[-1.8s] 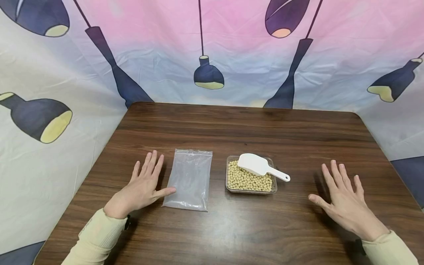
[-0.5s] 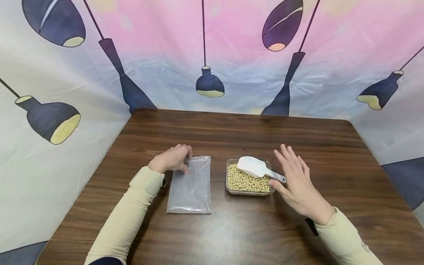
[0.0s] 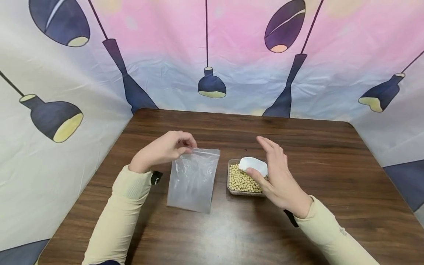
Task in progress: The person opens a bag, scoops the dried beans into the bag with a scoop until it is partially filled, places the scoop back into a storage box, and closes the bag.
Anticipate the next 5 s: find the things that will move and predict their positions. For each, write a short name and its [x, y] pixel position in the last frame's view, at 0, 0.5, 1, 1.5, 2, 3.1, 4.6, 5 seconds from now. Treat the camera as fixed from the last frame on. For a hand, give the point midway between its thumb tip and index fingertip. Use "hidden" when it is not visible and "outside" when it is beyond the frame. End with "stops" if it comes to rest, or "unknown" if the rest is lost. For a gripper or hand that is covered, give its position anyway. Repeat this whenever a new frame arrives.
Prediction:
clear plastic zip bag: [193, 180] [214, 168] [212, 156] [212, 146] [212, 148] [212, 145] [217, 150] [211, 149]
left hand: [187, 152] [205, 156] [208, 138] [207, 146] [206, 147] [209, 143] [223, 149] [213, 139]
right hand: [247, 155] [209, 160] [212, 148] [208, 149] [212, 150] [219, 144] [218, 140] [277, 149]

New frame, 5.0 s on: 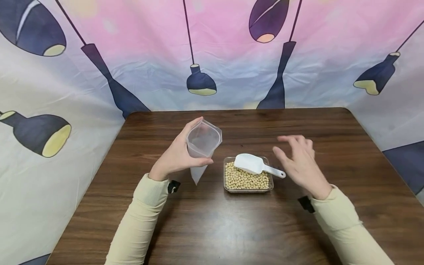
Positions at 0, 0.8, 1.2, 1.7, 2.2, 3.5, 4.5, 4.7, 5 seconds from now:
clear plastic zip bag: [202, 149] [204, 163] [205, 165] [205, 164] [204, 164] [207, 165] stops
white plastic scoop: [255, 165] [264, 163] [271, 167] [263, 170] [257, 173] [246, 141] [239, 142] [238, 142] [242, 145]
left hand: [202, 140] [205, 154] [206, 157] [206, 155] [206, 155] [210, 154] stops
right hand: [269, 144] [285, 158] [290, 155] [279, 163] [273, 170] [274, 131] [266, 126] [264, 127] [271, 130]

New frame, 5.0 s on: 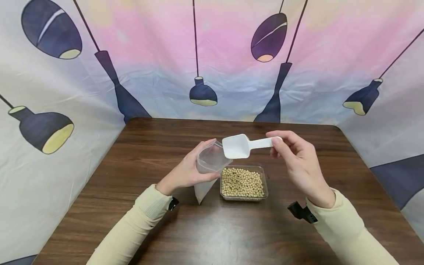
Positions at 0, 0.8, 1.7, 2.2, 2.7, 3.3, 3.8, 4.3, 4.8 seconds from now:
white plastic scoop: [244, 146] [266, 176] [256, 180] [259, 175] [264, 148] [239, 146] stops
left hand: [212, 158] [202, 159] [203, 161] [205, 162] [208, 163] stops
right hand: [268, 137] [278, 168] [271, 179] [277, 174] [286, 151] [264, 143] stops

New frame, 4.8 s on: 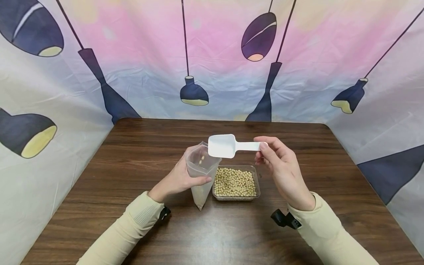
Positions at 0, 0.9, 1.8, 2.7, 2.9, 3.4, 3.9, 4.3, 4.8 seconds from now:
white plastic scoop: [231, 146] [261, 176] [248, 180] [251, 175] [254, 168] [248, 144] [236, 145] stops
right hand: [253, 143] [267, 165] [263, 176] [267, 174] [272, 167] [273, 144] [261, 140] [259, 139] [255, 141]

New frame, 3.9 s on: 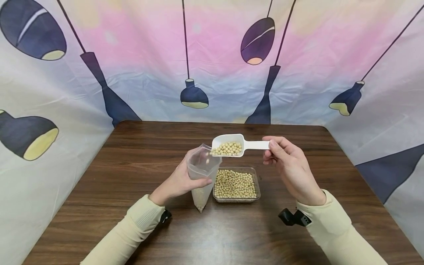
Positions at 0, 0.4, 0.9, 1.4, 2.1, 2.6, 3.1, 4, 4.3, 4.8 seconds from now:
white plastic scoop: [237, 146] [236, 145] [234, 146] [262, 150] [256, 183] [249, 184] [248, 183] [255, 149] [242, 145] [232, 142]
right hand: [261, 141] [259, 140] [255, 142] [284, 148] [267, 174] [262, 181] [265, 179] [277, 151] [268, 143] [259, 135]

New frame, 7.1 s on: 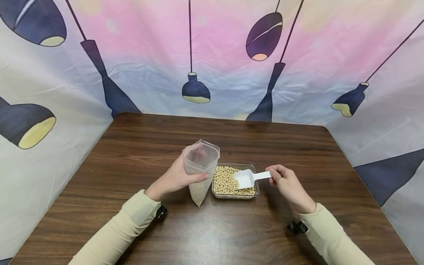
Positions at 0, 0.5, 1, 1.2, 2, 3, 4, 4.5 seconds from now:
white plastic scoop: [249, 178] [247, 178] [253, 170] [257, 162] [241, 140] [239, 140] [247, 140] [262, 176]
right hand: [263, 171] [263, 174] [271, 167] [276, 159] [266, 137] [265, 135] [273, 138] [270, 163]

